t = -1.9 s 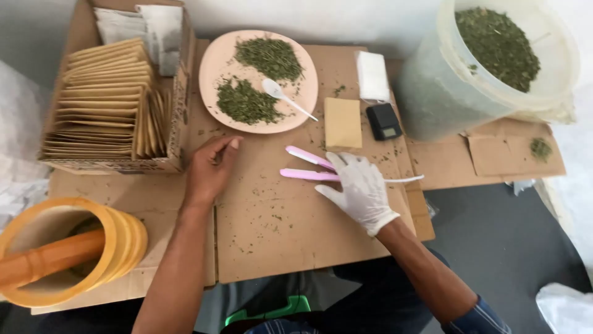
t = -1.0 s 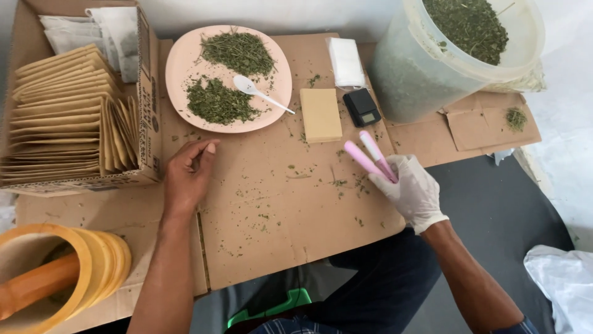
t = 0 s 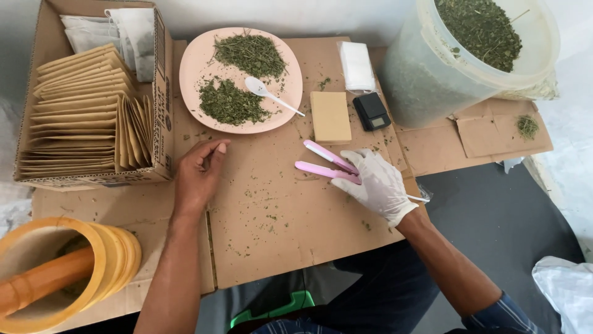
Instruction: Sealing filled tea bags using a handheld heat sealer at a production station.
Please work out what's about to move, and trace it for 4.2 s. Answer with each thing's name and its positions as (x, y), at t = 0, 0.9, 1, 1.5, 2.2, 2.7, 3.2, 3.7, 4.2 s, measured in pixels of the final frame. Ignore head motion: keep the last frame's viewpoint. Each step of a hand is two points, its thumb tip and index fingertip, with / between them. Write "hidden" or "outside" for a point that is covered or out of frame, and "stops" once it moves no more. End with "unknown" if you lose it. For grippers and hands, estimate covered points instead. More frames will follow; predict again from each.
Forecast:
left hand: (220, 148)/(229, 142) (211, 144)/(221, 141) (192, 140)/(217, 140) (214, 143)/(222, 134) outside (117, 31)/(103, 52) (117, 54)/(105, 62) (123, 50)/(109, 64) (119, 47)/(102, 60)
right hand: (335, 184)/(343, 157) (271, 158)/(267, 151) (244, 172)/(239, 165) (240, 174)/(235, 165) (245, 171)/(238, 163) stops

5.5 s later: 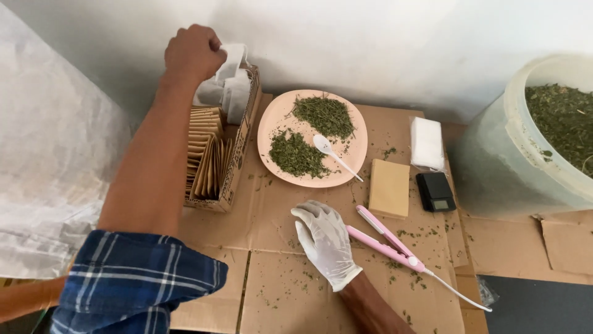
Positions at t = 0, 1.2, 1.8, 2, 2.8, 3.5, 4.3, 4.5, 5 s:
white filled tea bag: (232, 60) (344, 201) (345, 208) (345, 217) (347, 234) (356, 238) (338, 230) (339, 233) (356, 256)
left hand: (222, 54)/(219, 54) (343, 212)/(339, 210) (359, 224)/(340, 218) (350, 228)/(328, 196) (332, 212)/(331, 216) (352, 245)/(351, 205) (336, 236)/(329, 189) (336, 238)/(331, 192) (351, 263)/(357, 216)
right hand: (299, 223)/(294, 213) (336, 225)/(343, 206) (349, 219)/(353, 210) (354, 218)/(353, 211) (358, 217)/(355, 218) (364, 219)/(362, 217) (374, 259)/(391, 230) (377, 257)/(389, 231) (385, 265)/(385, 234)

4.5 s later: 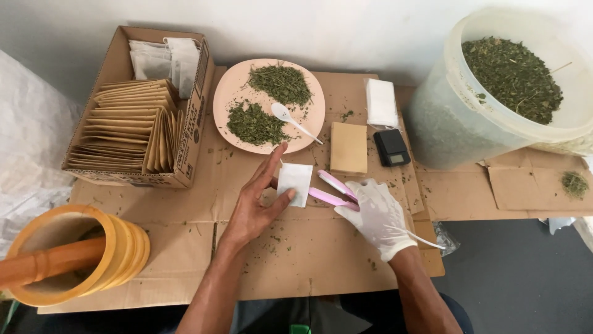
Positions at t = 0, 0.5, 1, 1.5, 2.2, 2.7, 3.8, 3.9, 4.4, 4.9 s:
white filled tea bag: (295, 185) (313, 204) stops
left hand: (293, 191)/(282, 145) (310, 213)/(310, 166) (314, 216)/(320, 171) (310, 212)/(313, 167) (311, 207)/(308, 161) (311, 207)/(308, 162) (311, 208)/(307, 162) stops
right hand: (339, 210)/(349, 185) (341, 210)/(342, 184) (335, 209)/(333, 187) (336, 206)/(333, 188) (335, 205)/(334, 185) (334, 205)/(335, 185) (333, 205)/(334, 185) (333, 205)/(334, 184) (332, 205)/(333, 184) (334, 206)/(328, 191)

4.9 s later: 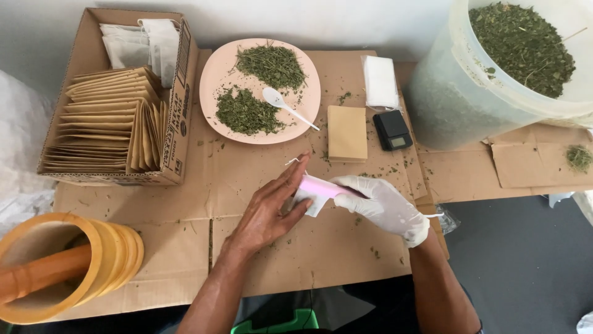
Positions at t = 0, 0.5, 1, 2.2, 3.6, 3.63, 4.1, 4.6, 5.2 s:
pink handheld heat sealer: (336, 192) (338, 194) (338, 194) (336, 187) (327, 178) (327, 178) (326, 175) (326, 175) (341, 181)
white filled tea bag: (311, 198) (313, 199) (313, 199) (309, 196) (301, 190) (301, 189) (299, 186) (296, 189) (252, 152)
left hand: (309, 205)/(307, 157) (309, 205)/(312, 159) (310, 205)/(311, 159) (307, 202)/(304, 154) (298, 191)/(289, 146) (298, 191)/(289, 146) (298, 189)/(286, 144) (293, 189)/(281, 144) (251, 158)/(214, 112)
right hand: (333, 198)/(326, 182) (335, 198)/(326, 189) (335, 200)/(325, 189) (330, 193)/(329, 174) (327, 188)/(324, 167) (327, 188)/(324, 167) (324, 185)/(324, 165) (319, 185)/(320, 162) (331, 197)/(334, 167)

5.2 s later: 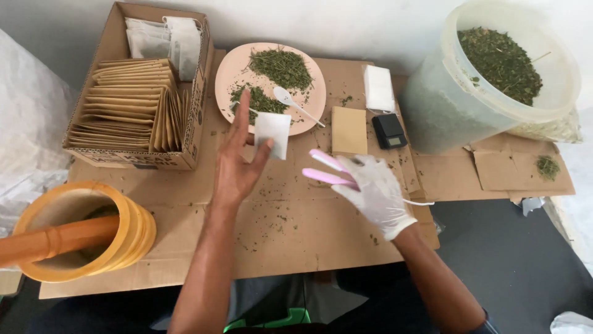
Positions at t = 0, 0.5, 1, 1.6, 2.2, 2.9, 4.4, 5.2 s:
pink handheld heat sealer: (342, 174) (325, 187) stops
white filled tea bag: (271, 135) (267, 134) (265, 135) (267, 136) (271, 137) (271, 138) (299, 162) (325, 159)
brown paper envelope: (349, 131) (349, 131) (349, 131) (351, 129) (349, 127) (348, 129) (288, 178) (274, 175)
left hand: (268, 141)/(242, 96) (265, 138)/(241, 94) (262, 139)/(240, 96) (265, 139)/(245, 97) (266, 139)/(245, 96) (267, 141)/(246, 98) (295, 167)/(294, 113) (262, 154)/(229, 95)
right hand: (334, 187)/(337, 160) (320, 198)/(327, 165) (353, 162)/(350, 136) (352, 152)/(352, 144) (351, 140)/(350, 135) (354, 149)/(353, 142) (303, 157)/(305, 138) (322, 155)/(312, 150)

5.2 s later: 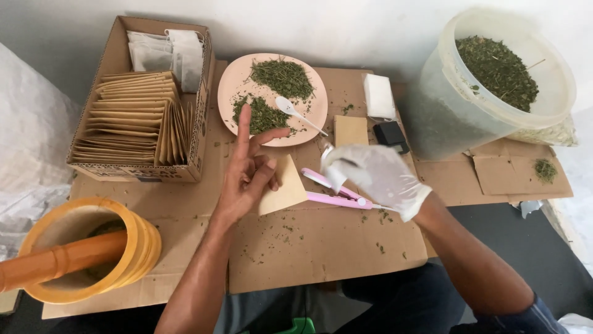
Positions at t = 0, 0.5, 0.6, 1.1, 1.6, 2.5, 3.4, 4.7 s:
white filled tea bag: (334, 170) (298, 213) (296, 212) (324, 205) (330, 203) (333, 203) (338, 212) hidden
brown paper envelope: (283, 186) (288, 191) (291, 189) (315, 184) (315, 183) (315, 198) (320, 205) (323, 202)
left hand: (270, 166)/(239, 108) (285, 175)/(275, 125) (289, 178)/(289, 135) (314, 200)/(321, 164) (320, 204)/(317, 172) (308, 216)/(325, 159) (314, 222)/(332, 168) (333, 228)/(333, 159)
right hand: (331, 166)/(320, 160) (295, 197)/(291, 184) (299, 188)/(296, 187) (302, 183)/(313, 188) (318, 179)/(325, 189) (316, 205)/(321, 202) (332, 207)/(326, 198) (341, 195)/(325, 178)

